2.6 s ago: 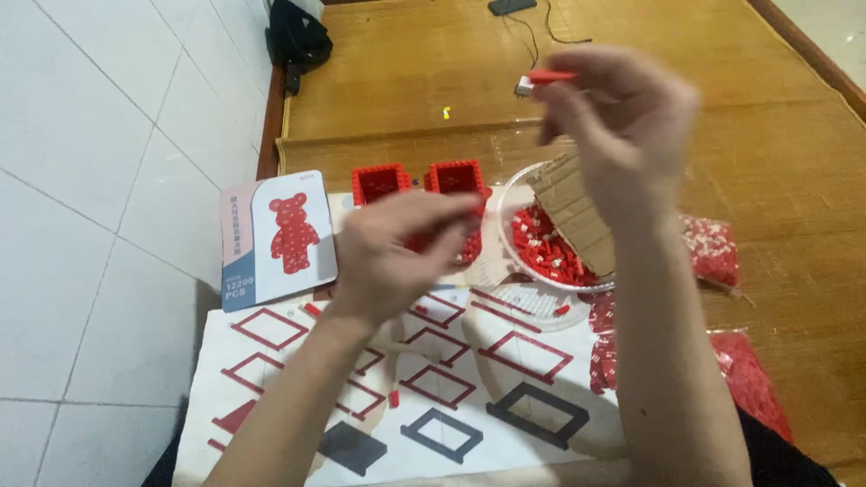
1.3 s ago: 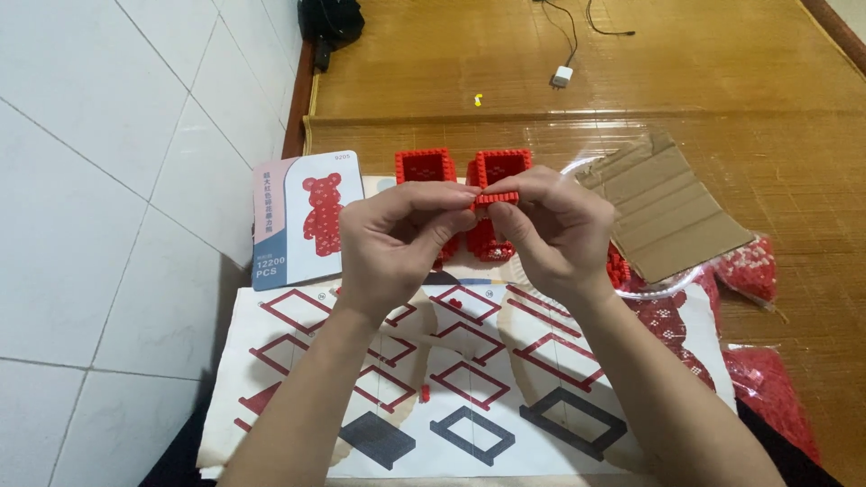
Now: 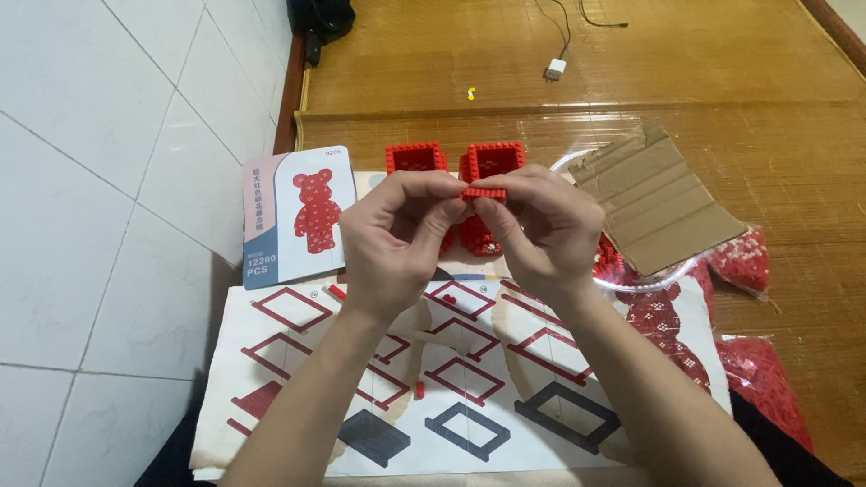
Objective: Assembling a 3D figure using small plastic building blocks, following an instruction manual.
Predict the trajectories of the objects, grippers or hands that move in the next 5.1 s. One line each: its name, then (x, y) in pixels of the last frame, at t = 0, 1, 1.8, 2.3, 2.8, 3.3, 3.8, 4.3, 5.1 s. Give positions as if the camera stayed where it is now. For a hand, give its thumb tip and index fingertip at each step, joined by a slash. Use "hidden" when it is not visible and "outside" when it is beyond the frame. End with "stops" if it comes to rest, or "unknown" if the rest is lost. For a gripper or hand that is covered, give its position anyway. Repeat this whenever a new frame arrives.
red block strip: (484, 193) (488, 198) (485, 200) (486, 200) (480, 202) (482, 202) (480, 214) (527, 251) (505, 216)
left hand: (458, 197)/(461, 185) (449, 203)/(459, 189) (445, 201)/(459, 189) (447, 199)/(459, 191) (454, 203)/(460, 195) (464, 202)/(469, 185) (468, 213)/(465, 198) (477, 252)/(483, 245) (474, 222)/(477, 205)
right hand: (480, 195)/(472, 177) (486, 201)/(476, 180) (484, 201)/(477, 183) (482, 200)/(474, 184) (484, 205)/(471, 186) (484, 208)/(487, 184) (481, 219)/(485, 200) (539, 261)/(535, 249) (497, 222)/(504, 204)

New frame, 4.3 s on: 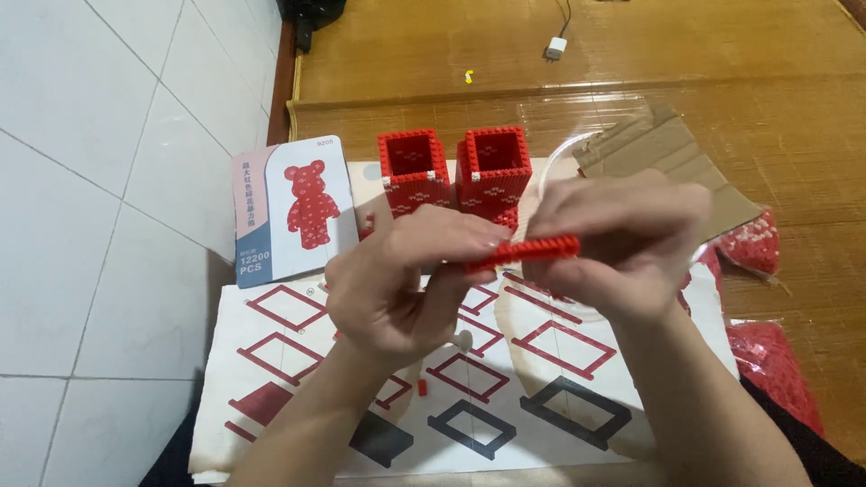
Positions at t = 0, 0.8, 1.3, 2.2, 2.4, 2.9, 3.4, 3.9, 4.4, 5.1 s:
red block strip: (530, 250) (505, 211) (503, 205) (536, 247) (534, 247) (539, 238) (533, 236) (517, 236) (488, 238) (505, 232)
left hand: (476, 253)/(481, 246) (472, 218)/(476, 199) (464, 213)/(470, 200) (479, 256)/(492, 234) (479, 253)/(491, 233) (483, 252)/(491, 231) (480, 241)/(481, 227) (473, 236)/(471, 224) (468, 252)/(437, 267) (482, 246)/(438, 264)
right hand: (544, 259)/(540, 248) (497, 218)/(504, 198) (502, 208)/(507, 190) (541, 252)/(543, 231) (539, 252)/(539, 226) (533, 242)/(544, 228) (526, 244)/(535, 225) (511, 245)/(512, 223) (497, 251)/(505, 218) (515, 245)/(523, 201)

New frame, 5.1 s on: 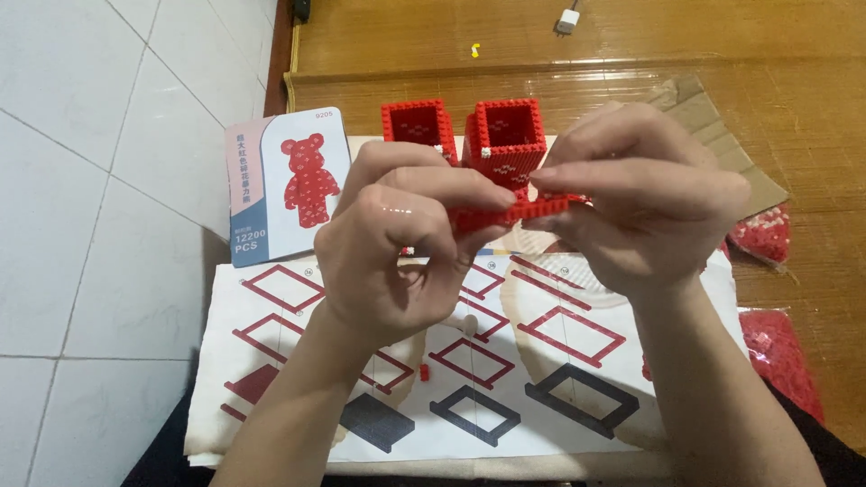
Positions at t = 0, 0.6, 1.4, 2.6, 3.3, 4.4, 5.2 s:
red block strip: (525, 210) (526, 193) outside (629, 51) hidden hidden hidden
hollow red block leg: (505, 149) (505, 149) (505, 149) (505, 149) (505, 149) (509, 167) (504, 168)
left hand: (499, 226)/(451, 244) (495, 223)/(448, 207) (624, 196)/(574, 232) (558, 338)/(598, 343) (628, 389)/(660, 389) (447, 139)/(450, 122) (434, 131)/(439, 122)
right hand: (534, 225)/(545, 176) (551, 180)/(553, 184) outside/(846, 50) (631, 72)/(651, 63) (538, 153)/(542, 112) (514, 156)/(516, 148) (521, 152)/(512, 149)

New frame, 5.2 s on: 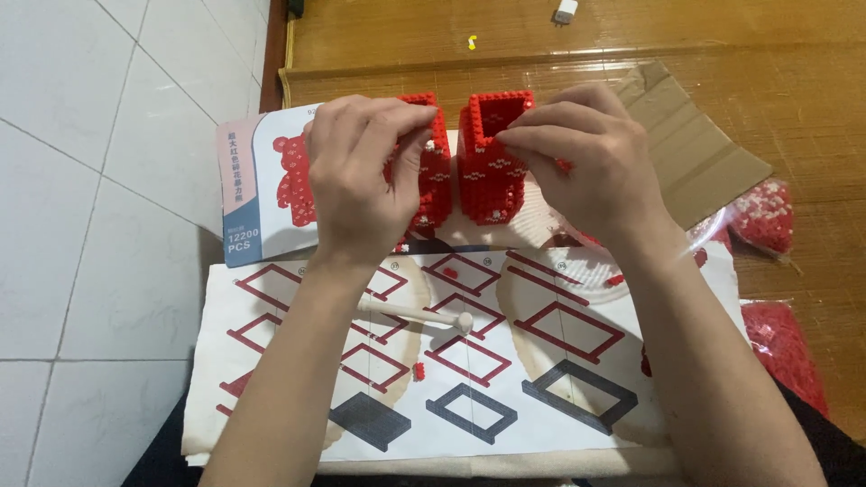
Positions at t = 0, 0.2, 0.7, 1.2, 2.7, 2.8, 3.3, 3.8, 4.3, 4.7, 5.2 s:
red block strip: hidden hidden hidden hidden hidden hidden hidden hidden (695, 10) (503, 151) (507, 134)
hollow red block leg: (494, 158) (494, 160) (493, 160) (488, 163) (490, 161) (490, 161) (525, 137) stops
hollow red block leg: (426, 162) (426, 162) (426, 162) (426, 162) (420, 162) (421, 161) (436, 136) stops
small red brick: hidden hidden hidden hidden hidden hidden hidden hidden hidden (472, 157) (414, 131)
brown cardboard piece: (683, 149) (683, 149) (683, 149) (683, 149) (683, 149) (683, 149) (683, 149) (654, 122) stops
left hand: (422, 121)/(427, 111) (419, 121)/(424, 110) (412, 118)/(414, 107) (410, 118)/(416, 113) (448, 137)/(442, 121) (456, 143)/(445, 122) (551, 193)/(563, 195) (610, 177)/(599, 207) (626, 205)/(625, 207) (456, 164)/(466, 153) (415, 138)/(413, 126)
right hand: (513, 142)/(504, 139) (515, 134)/(506, 135) (519, 141)/(522, 99) (500, 161)/(498, 143) (497, 157)/(503, 103) (498, 152)/(501, 115) outside/(779, 10) (773, 20)/(790, 11) (709, 26)/(728, 21) (518, 167)/(530, 153) (528, 143)/(524, 150)

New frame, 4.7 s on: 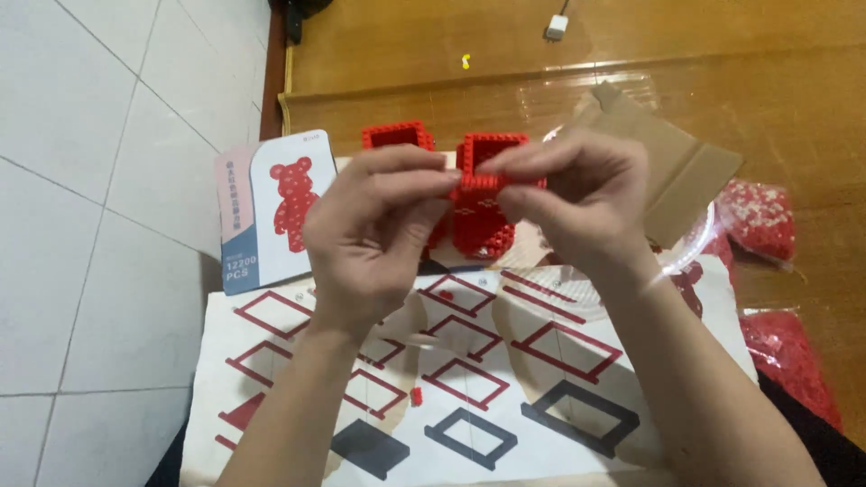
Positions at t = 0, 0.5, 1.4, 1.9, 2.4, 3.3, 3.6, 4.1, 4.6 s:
red block strip: (484, 181) (492, 161) hidden hidden hidden (469, 203) (467, 209) (459, 220) (469, 224)
hollow red block leg: (487, 200) (487, 200) (477, 201) (476, 202) (472, 203) (471, 189) stops
small red brick: (453, 189) (397, 165) (400, 160) (404, 154) (392, 155) (442, 210) (447, 213) (441, 219) (457, 220)
left hand: (438, 196)/(447, 185) (398, 172)/(396, 160) (398, 167)/(395, 154) (408, 173)/(401, 145) (387, 162)/(390, 146) (433, 215)/(432, 202) (438, 217)/(441, 205) (436, 227)/(433, 219) (439, 223)/(451, 223)
right hand: (500, 195)/(511, 182) (514, 168)/(509, 176) (472, 196)/(480, 186) (468, 195)/(480, 182) (449, 205)/(469, 135) (479, 210)/(483, 187) (479, 220)/(482, 194) (470, 235)/(473, 207) (488, 231)/(497, 210)

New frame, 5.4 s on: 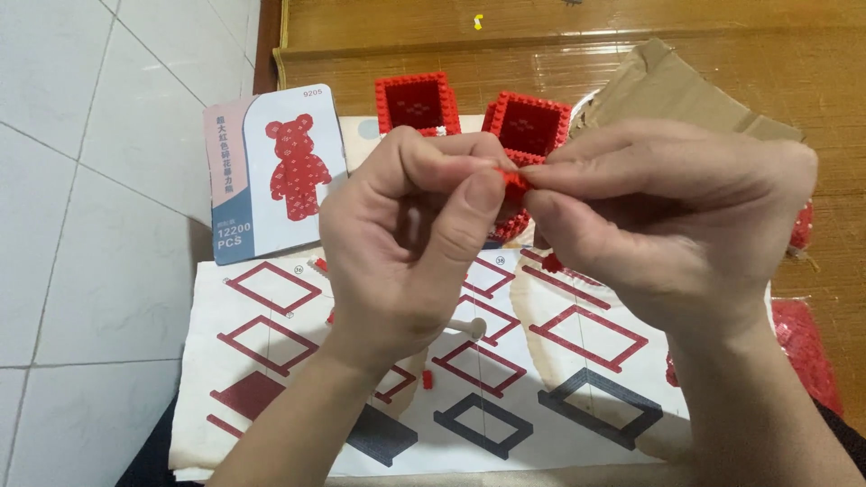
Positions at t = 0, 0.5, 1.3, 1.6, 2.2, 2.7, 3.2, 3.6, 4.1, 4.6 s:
red block strip: (514, 183) (514, 184) (502, 119) hidden hidden hidden hidden hidden hidden hidden
hollow red block leg: (522, 142) (522, 142) (511, 170) (520, 165) (519, 167) (519, 168) stops
left hand: (494, 186)/(480, 200) (508, 193)/(520, 171) (475, 147)/(485, 108) (499, 163)/(503, 130) (479, 155)/(501, 133) (481, 158)/(493, 123) (500, 169)/(492, 152) (499, 168)/(493, 153) (500, 169)/(489, 168) (502, 190)/(486, 164)
right hand: (527, 188)/(543, 173) (531, 213)/(558, 147) (499, 146)/(512, 137) (530, 186)/(572, 49) (517, 178)/(538, 59) (520, 177)/(523, 88) (646, 122)/(651, 69) (631, 200)/(595, 195) (608, 207)/(612, 226) (632, 185)/(626, 207)

